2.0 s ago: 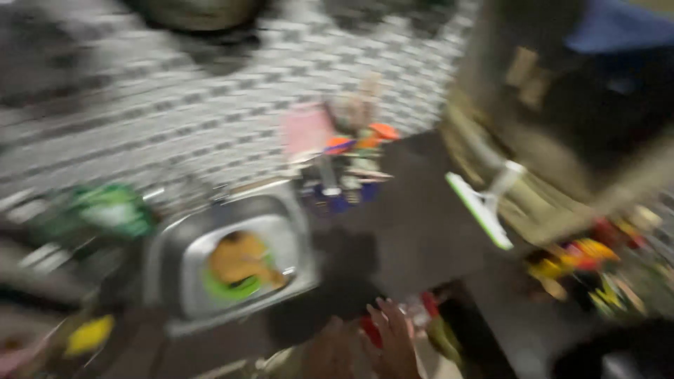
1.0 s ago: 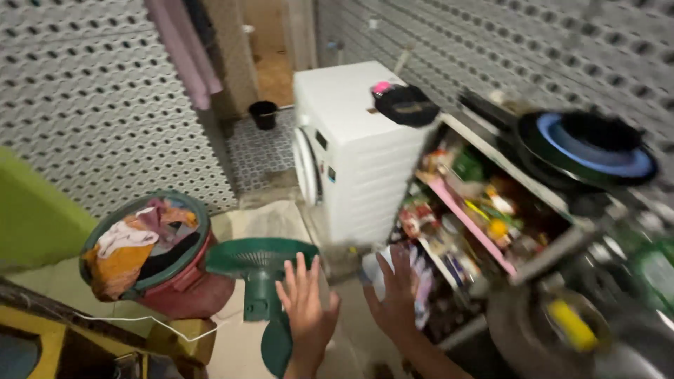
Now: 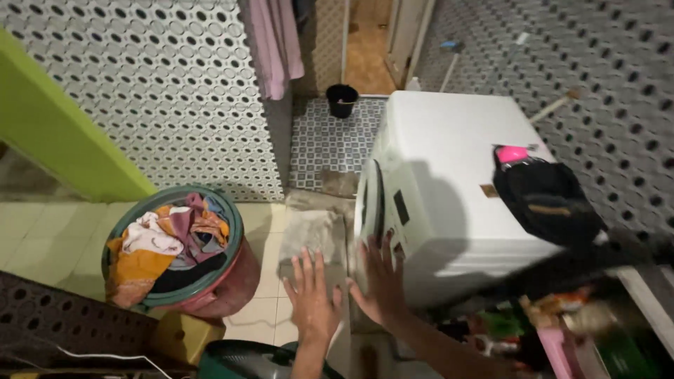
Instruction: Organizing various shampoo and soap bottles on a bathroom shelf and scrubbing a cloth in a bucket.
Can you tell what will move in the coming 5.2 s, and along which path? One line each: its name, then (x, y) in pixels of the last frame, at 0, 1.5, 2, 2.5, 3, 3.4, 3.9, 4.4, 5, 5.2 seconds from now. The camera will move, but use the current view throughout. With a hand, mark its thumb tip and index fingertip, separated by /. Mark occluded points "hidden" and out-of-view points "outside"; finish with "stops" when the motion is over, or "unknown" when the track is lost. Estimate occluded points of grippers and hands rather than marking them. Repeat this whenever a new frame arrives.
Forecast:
left hand: (336, 289)/(317, 252) (356, 149)/(351, 121) (354, 91)/(353, 71) (377, 65)/(377, 46) (406, 45)/(407, 26) (417, 40)/(419, 18) outside outside outside outside
right hand: (349, 282)/(364, 244) (365, 148)/(380, 119) (372, 94)/(391, 76) (399, 70)/(419, 57) (426, 44)/(446, 36) (432, 34)/(451, 24) (435, 1)/outside outside outside outside

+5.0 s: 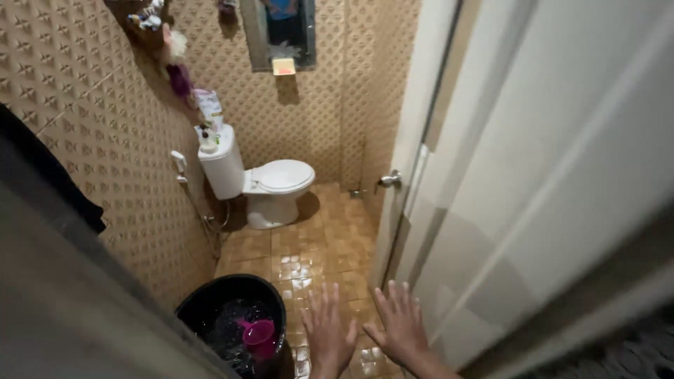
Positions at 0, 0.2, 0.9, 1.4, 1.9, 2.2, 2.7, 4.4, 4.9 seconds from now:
white Biore refill pouch: (210, 108) (210, 108) (210, 108) (210, 108) (210, 108) (210, 108) (245, 98) hidden outside
left hand: (354, 320)/(331, 281) (337, 271)/(317, 239) (315, 197)/(301, 175) (304, 194)/(290, 176) (271, 168)/(261, 161) (264, 162)/(253, 153) (235, 170)/(230, 165) outside outside
right hand: (365, 326)/(379, 287) (337, 271)/(348, 238) (323, 202)/(325, 179) (309, 189)/(312, 170) (286, 161)/(288, 148) (273, 146)/(277, 145) (250, 118)/(255, 114) unknown

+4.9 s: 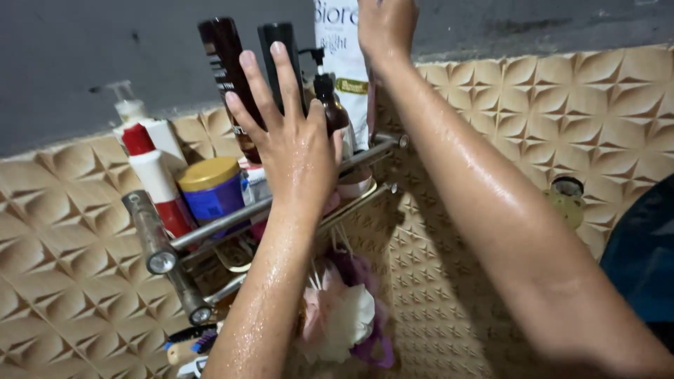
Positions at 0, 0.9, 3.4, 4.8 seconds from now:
left hand: (335, 132)/(309, 123) (344, 137)/(320, 116) (312, 125)/(301, 105) outside
right hand: outside/(372, 1) (351, 71)/(360, 78) unknown

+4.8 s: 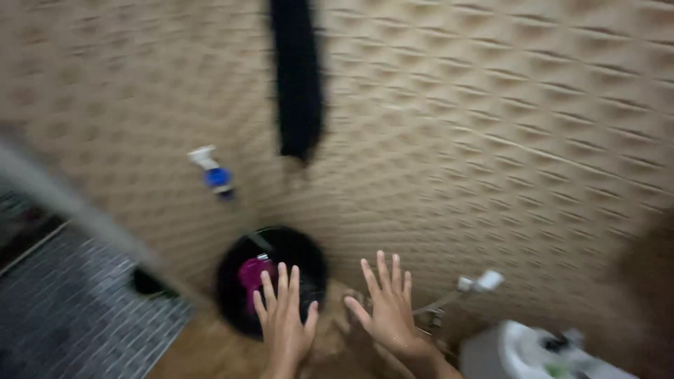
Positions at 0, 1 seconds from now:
left hand: (315, 304)/(294, 267) (196, 351)/(167, 338)
right hand: (349, 301)/(366, 259) (225, 336)/(236, 320)

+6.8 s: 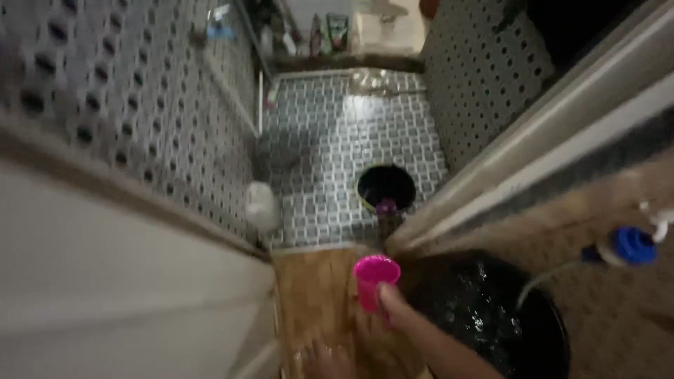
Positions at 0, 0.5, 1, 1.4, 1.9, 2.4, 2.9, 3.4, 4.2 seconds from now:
pink plastic water dipper: (376, 280) (368, 255) (369, 223) (391, 210) (394, 192) (360, 169) (379, 315) hidden hidden
right hand: (376, 284)/(371, 294) (370, 260)/(367, 270) (362, 224)/(362, 232) (369, 210)/(375, 215) (373, 204)/(395, 210) (349, 171)/(361, 182) (352, 169)/(353, 179) (335, 172)/(339, 181) (393, 149)/(399, 150)

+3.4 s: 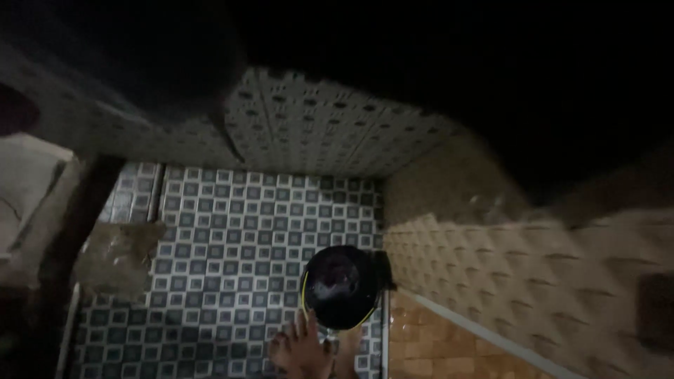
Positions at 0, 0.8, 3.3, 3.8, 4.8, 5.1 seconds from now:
small black bucket with yellow handle: (340, 287) (354, 267) hidden hidden outside outside
left hand: (330, 335)/(308, 311) (304, 286)/(292, 281) unknown
right hand: (360, 366)/(366, 358) (335, 259)/(336, 250) outside outside outside outside

